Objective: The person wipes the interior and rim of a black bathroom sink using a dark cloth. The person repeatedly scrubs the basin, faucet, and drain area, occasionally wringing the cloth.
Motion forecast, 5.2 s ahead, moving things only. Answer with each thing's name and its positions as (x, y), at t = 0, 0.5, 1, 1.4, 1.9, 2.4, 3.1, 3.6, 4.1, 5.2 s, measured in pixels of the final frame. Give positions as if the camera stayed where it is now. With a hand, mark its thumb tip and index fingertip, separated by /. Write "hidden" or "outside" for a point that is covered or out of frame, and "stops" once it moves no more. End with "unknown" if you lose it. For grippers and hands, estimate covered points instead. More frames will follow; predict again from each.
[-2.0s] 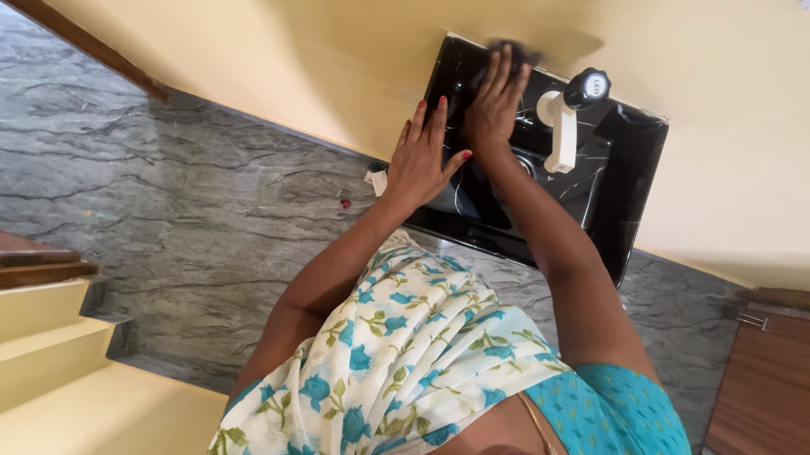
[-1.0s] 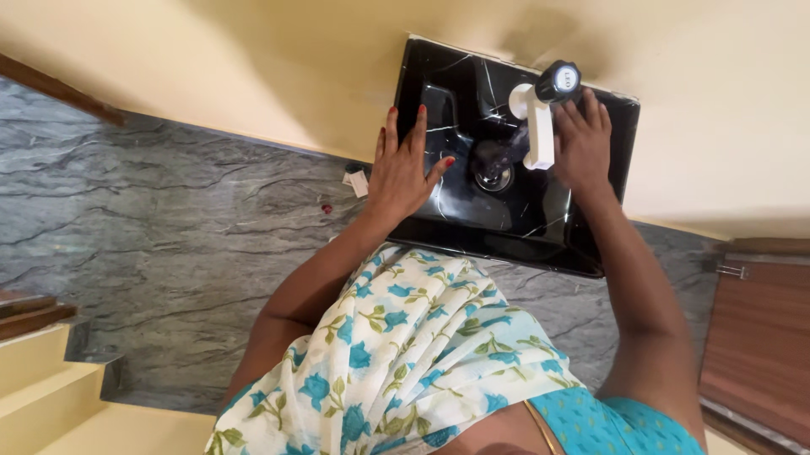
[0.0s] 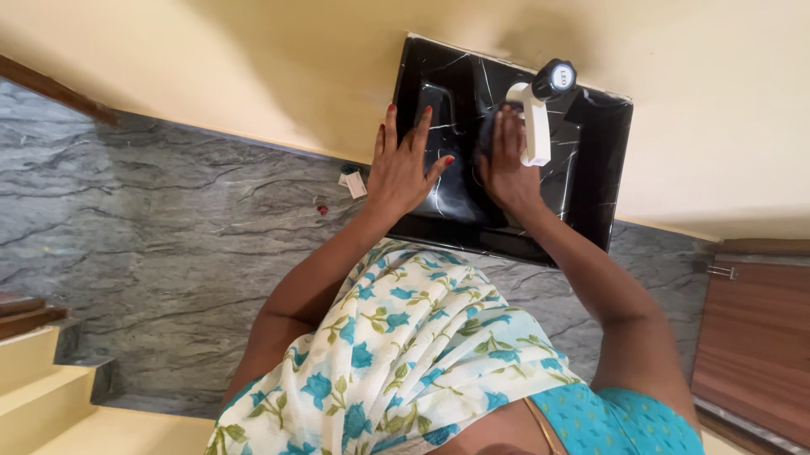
dark blue cloth: (494, 130) (472, 75) (514, 141) (607, 142) hidden hidden (506, 108) (501, 73) hidden (518, 83)
left hand: (450, 158)/(424, 107) (447, 159)/(422, 110) (441, 155)/(415, 109) (459, 135)/(438, 87) (484, 82)/(490, 67) (476, 75)/(484, 63) (480, 78)/(491, 67) (483, 70)/(495, 57) (487, 75)/(496, 65) (478, 72)/(493, 57)
right hand: (482, 155)/(507, 113) (463, 108)/(463, 77) (531, 156)/(519, 145) (626, 92)/(626, 109) (500, 56)/(510, 53) (488, 55)/(500, 51) (491, 66)/(506, 67) (511, 50)/(509, 49) (499, 61)/(513, 59) (501, 38)/(505, 41)

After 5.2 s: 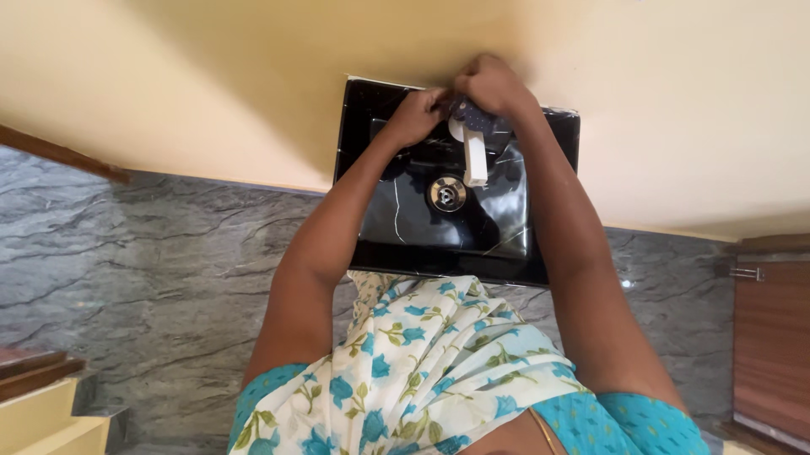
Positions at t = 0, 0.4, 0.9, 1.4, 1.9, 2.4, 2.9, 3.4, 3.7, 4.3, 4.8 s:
dark blue cloth: (478, 118) (469, 101) (469, 141) (447, 143) (451, 145) (459, 157) (457, 145) (480, 133) (460, 193) (392, 182) (408, 178)
left hand: (443, 111)/(455, 96) (445, 103)/(457, 91) (445, 102)/(459, 89) (444, 105)/(457, 91) (447, 104)/(458, 91) (446, 104)/(458, 89) (439, 103)/(452, 88) (439, 113)/(449, 92) (434, 161)/(432, 137) (390, 163)/(389, 152) (400, 179)/(390, 151)
right hand: (457, 80)/(462, 82) (464, 121)/(497, 73) (460, 157)/(474, 136) (464, 129)/(461, 126) (466, 132)/(454, 135) (474, 159)/(460, 157) (468, 136)/(454, 144) (472, 138)/(467, 159) (449, 207)/(460, 213) (393, 203)/(401, 160) (411, 165)/(403, 158)

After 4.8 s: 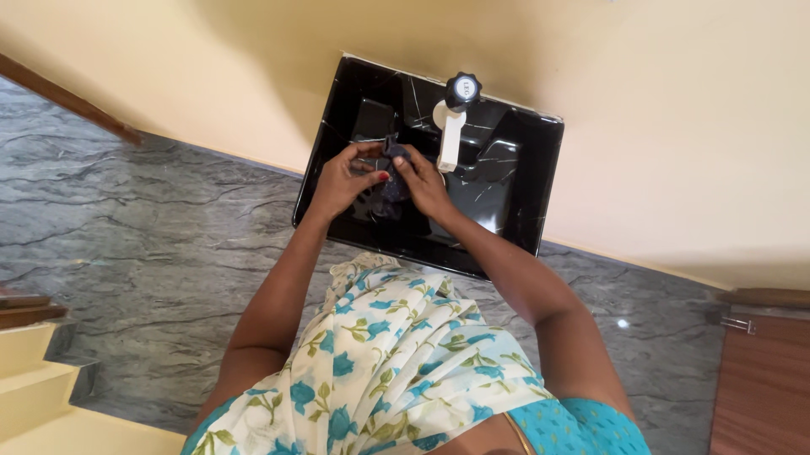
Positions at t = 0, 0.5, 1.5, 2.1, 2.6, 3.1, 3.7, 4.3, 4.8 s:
dark blue cloth: (394, 174) (392, 182) (367, 176) (368, 179) (334, 140) (356, 175) (372, 80) (370, 70) (386, 89)
left hand: (385, 174)/(378, 145) (386, 170)/(383, 145) (355, 147)/(347, 142) (333, 145)/(335, 116) (275, 147)/(296, 144) (338, 202)/(320, 157) (356, 93)/(338, 79) (364, 83)/(346, 56) (372, 94)/(362, 78)
right hand: (398, 162)/(392, 154) (412, 161)/(396, 157) (388, 180)/(384, 173) (396, 182)/(396, 178) (376, 168)/(364, 155) (352, 214)/(341, 178) (353, 131)/(360, 86) (361, 122)/(370, 76) (377, 133)/(384, 100)

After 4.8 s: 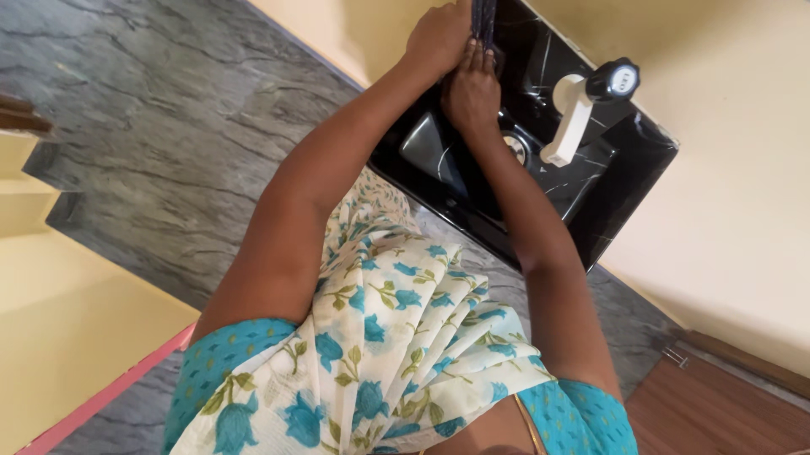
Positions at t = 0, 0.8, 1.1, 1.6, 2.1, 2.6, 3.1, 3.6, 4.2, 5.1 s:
dark blue cloth: (482, 28) (481, 124) (503, 66) (509, 56) (495, 102) (539, 46) (542, 55) (561, 78) (544, 118) (609, 132)
left hand: (464, 28)/(460, 4) (462, 164)/(466, 107) (491, 119)/(494, 67) (504, 100)/(497, 51) (476, 149)/(477, 90) (514, 108)/(505, 40) (507, 119)/(512, 54) (504, 128)/(522, 69) (498, 133)/(510, 96) (503, 140)/(511, 112)
right hand: (451, 77)/(474, 41) (463, 160)/(476, 132) (492, 99)/(506, 76) (501, 86)/(513, 61) (480, 129)/(492, 112) (504, 80)/(528, 49) (506, 93)/(521, 68) (531, 88)/(581, 94) (524, 149)/(576, 122) (596, 156)/(606, 132)

